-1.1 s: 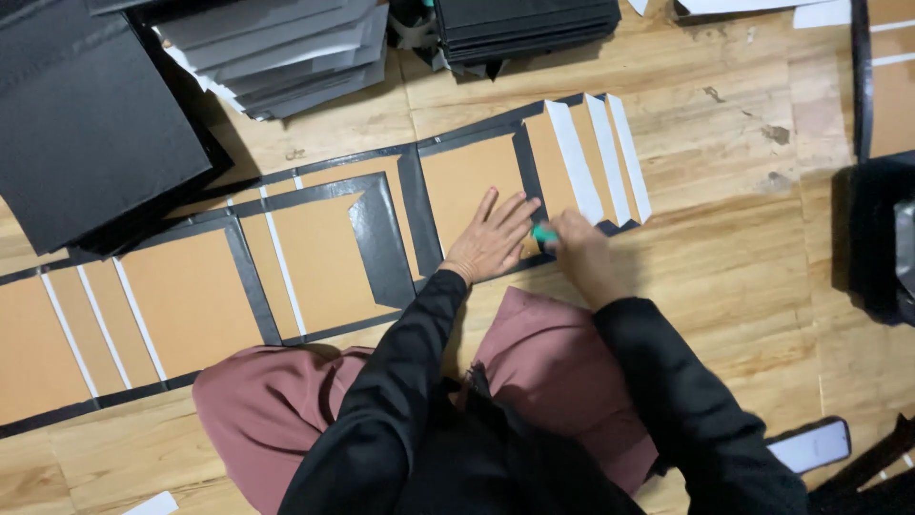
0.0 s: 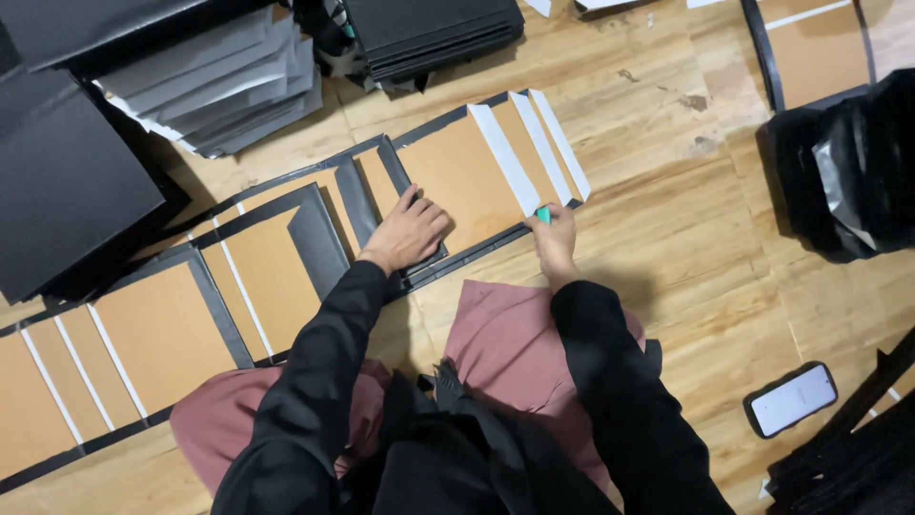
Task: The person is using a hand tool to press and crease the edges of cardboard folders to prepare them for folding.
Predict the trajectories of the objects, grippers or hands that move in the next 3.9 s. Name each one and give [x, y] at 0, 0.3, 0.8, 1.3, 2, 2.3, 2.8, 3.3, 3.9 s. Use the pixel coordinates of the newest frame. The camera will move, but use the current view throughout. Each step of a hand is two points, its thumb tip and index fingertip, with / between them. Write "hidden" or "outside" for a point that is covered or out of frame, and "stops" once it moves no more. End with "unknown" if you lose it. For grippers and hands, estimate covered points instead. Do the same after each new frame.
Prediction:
small green creasing tool: [543, 215] [538, 205] [556, 177] [471, 124] [599, 206] [626, 195] [541, 135] [551, 180] [604, 176]
black-edged brown cardboard folder: [460, 175] [461, 155] [451, 153] [451, 170] stops
black-edged brown cardboard folder: [520, 150] [520, 150] [520, 150] [520, 150] [507, 131] [506, 136] [499, 135] stops
left hand: [446, 240]/[443, 222] [482, 205]/[500, 183] [498, 221]/[510, 181] [494, 219]/[495, 195] [557, 174]/[574, 171] [546, 177]/[562, 175] [531, 206]/[545, 179] [531, 208]/[538, 190] [535, 207]/[546, 171]
right hand: [526, 221]/[544, 210] [514, 220]/[539, 207] [559, 174]/[546, 171] [475, 134]/[473, 118] [596, 216]/[607, 201] [619, 198]/[634, 185] [531, 143]/[545, 130] [544, 184]/[555, 176] [606, 174]/[601, 178]

